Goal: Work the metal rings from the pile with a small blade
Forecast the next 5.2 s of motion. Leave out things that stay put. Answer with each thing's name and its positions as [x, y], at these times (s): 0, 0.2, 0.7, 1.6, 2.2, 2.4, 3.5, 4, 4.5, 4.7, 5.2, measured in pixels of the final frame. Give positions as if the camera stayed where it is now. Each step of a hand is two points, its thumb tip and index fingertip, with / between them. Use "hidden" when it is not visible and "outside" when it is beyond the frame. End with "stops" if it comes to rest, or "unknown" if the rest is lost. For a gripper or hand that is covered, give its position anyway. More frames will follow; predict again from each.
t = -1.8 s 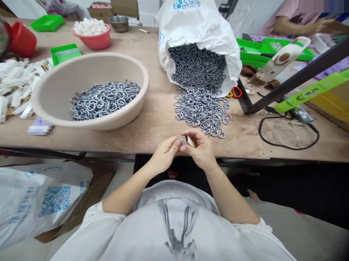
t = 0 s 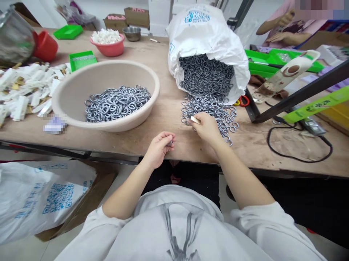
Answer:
small white-handled blade: [195, 120] [195, 133] [196, 135] [194, 145] [189, 150] [192, 148] [193, 122] [197, 131] [190, 142] [202, 140] [225, 137]
metal ring: hidden [185, 139] [188, 144] [186, 143] [188, 145] [191, 142] [168, 145] hidden hidden hidden hidden
metal ring: hidden hidden hidden hidden hidden hidden [183, 127] [190, 132] [189, 137] [197, 149] [129, 77]
left hand: [175, 136]/[175, 137] [185, 138]/[183, 143] [192, 142]/[187, 148] [192, 141]/[184, 151] [191, 141]/[184, 154] [194, 139]/[187, 151] [176, 127]/[176, 132] [195, 131]/[187, 142] [193, 136]/[184, 144] [198, 143]/[188, 154] [129, 83]/[137, 78]
right hand: [187, 122]/[190, 127] [184, 134]/[186, 136] [188, 136]/[188, 136] [185, 153]/[187, 140] [190, 152]/[191, 159] [191, 150]/[193, 157] [183, 119]/[182, 129] [188, 131]/[188, 137] [188, 143]/[194, 153] [204, 129]/[208, 143] [218, 135]/[220, 142]

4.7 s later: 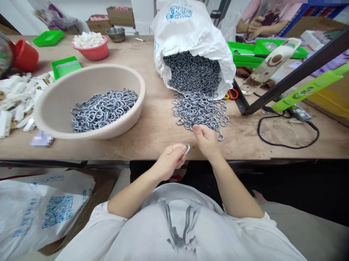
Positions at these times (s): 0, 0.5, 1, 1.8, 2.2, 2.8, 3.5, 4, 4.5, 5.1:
small white-handled blade: [192, 139] [216, 133] hidden hidden hidden hidden hidden hidden hidden hidden
metal ring: [187, 149] [110, 84] hidden hidden hidden hidden hidden hidden hidden hidden
pile of metal rings: [200, 112] [200, 112] [197, 113] [192, 119] [191, 120] [193, 119] [193, 120] [196, 120] [192, 119] [192, 120]
left hand: [187, 143]/[179, 155] [110, 90]/[119, 84] [181, 116]/[179, 113] [180, 97]/[177, 96] [182, 99]/[178, 94] [186, 99]/[185, 95] [187, 89]/[187, 89] [182, 88]/[180, 91] [183, 86]/[178, 87] [187, 93]/[184, 92]
right hand: [192, 128]/[199, 141] [208, 132]/[212, 138] [220, 107]/[217, 106] [203, 103]/[203, 101] [203, 100]/[203, 102] [194, 101]/[195, 103] [197, 96]/[198, 96] [194, 93]/[196, 93] [196, 92]/[194, 93] [188, 99]/[190, 97]

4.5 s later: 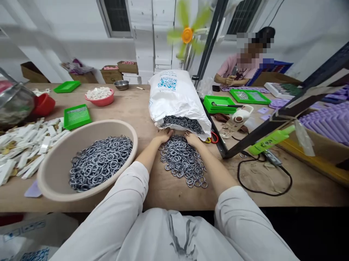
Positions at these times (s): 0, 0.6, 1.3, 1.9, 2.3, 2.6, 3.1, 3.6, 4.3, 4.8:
pile of metal rings: [182, 159] [182, 161] [179, 164] [177, 165] [176, 167] [177, 168] [177, 168] [177, 163] stops
left hand: [173, 130]/[170, 128] [176, 137]/[175, 134] [166, 146]/[164, 146] [177, 147]/[175, 143] [179, 147]/[177, 143] [177, 140]/[176, 138] [180, 129]/[176, 122] [177, 139]/[177, 132] [179, 131]/[175, 127] [173, 133]/[171, 130]
right hand: [185, 135]/[184, 134] [178, 140]/[180, 138] [169, 145]/[167, 141] [185, 152]/[183, 147] [179, 147]/[177, 143] [182, 140]/[179, 136] [187, 126]/[188, 122] [183, 134]/[182, 130] [187, 134]/[187, 129] [182, 134]/[180, 130]

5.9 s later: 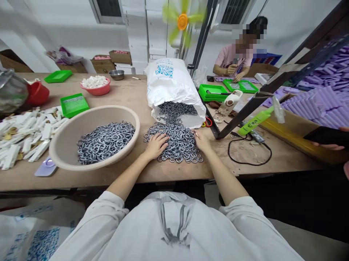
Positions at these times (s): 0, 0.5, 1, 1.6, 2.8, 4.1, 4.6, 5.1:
small white-handled blade: hidden hidden hidden [173, 127] [162, 117] [185, 145] [176, 142] [177, 143]
pile of metal rings: [176, 143] [177, 145] [174, 143] [171, 144] [168, 140] [172, 138] stops
left hand: [167, 144]/[169, 138] [172, 136]/[171, 132] [171, 138]/[172, 134] [168, 133]/[167, 135] [167, 132]/[164, 134] [166, 144]/[166, 147] [168, 145]/[166, 145] [172, 143]/[171, 153]
right hand: [196, 134]/[192, 130] [182, 115]/[181, 112] unknown

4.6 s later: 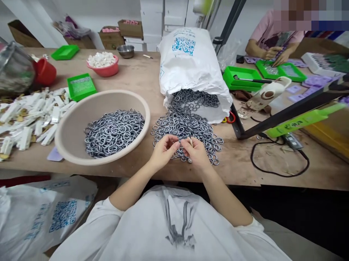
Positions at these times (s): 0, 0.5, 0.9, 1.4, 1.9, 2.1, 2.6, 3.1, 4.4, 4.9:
small white-handled blade: [191, 142] [194, 144] [187, 145] [184, 150] [221, 138] [221, 137] [203, 144] [199, 146] [217, 133] [214, 137]
metal ring: [179, 142] [185, 146] [181, 146] [182, 147] [180, 152] [177, 149] hidden hidden hidden hidden
metal ring: hidden hidden hidden hidden hidden hidden [194, 146] [190, 150] [184, 153] [185, 153]
left hand: [181, 144]/[178, 143] [187, 143]/[184, 153] [184, 142]/[179, 152] [185, 145]/[180, 154] [183, 150]/[185, 147] [180, 147]/[182, 147] [196, 144]/[190, 152] [196, 150]/[190, 156] [187, 152]/[190, 148] [193, 143]/[190, 149]
right hand: [181, 139]/[184, 146] [185, 144]/[188, 151] [186, 146]/[187, 151] [182, 152]/[189, 160] [214, 136]/[218, 136] [213, 136]/[217, 137] [195, 144]/[197, 147] [189, 149]/[188, 148] [213, 133]/[217, 133] [206, 135]/[206, 140]

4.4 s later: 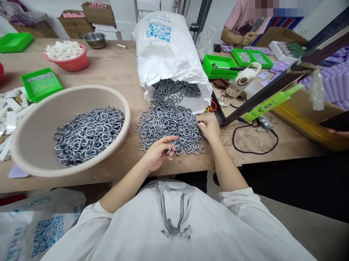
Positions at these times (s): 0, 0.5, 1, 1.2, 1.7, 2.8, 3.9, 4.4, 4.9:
small white-handled blade: [202, 123] [198, 127] [184, 142] [186, 141] [185, 142] [184, 132] [203, 124] [206, 123] [186, 139]
metal ring: hidden hidden [179, 140] [181, 138] [180, 138] [174, 134] [170, 146] [167, 146] hidden
left hand: [173, 145]/[176, 141] [178, 136]/[177, 142] [180, 136]/[177, 144] [181, 139]/[180, 143] [182, 138]/[179, 144] [178, 128]/[175, 140] [174, 142]/[174, 145] [176, 135]/[174, 137] [180, 134]/[176, 144]
right hand: [198, 124]/[201, 124] [190, 126]/[191, 131] [176, 142]/[176, 138] [176, 140]/[177, 142] [176, 141]/[177, 140] [183, 130]/[181, 139] [199, 123]/[201, 121] [198, 124]/[201, 126] [176, 138]/[181, 138]

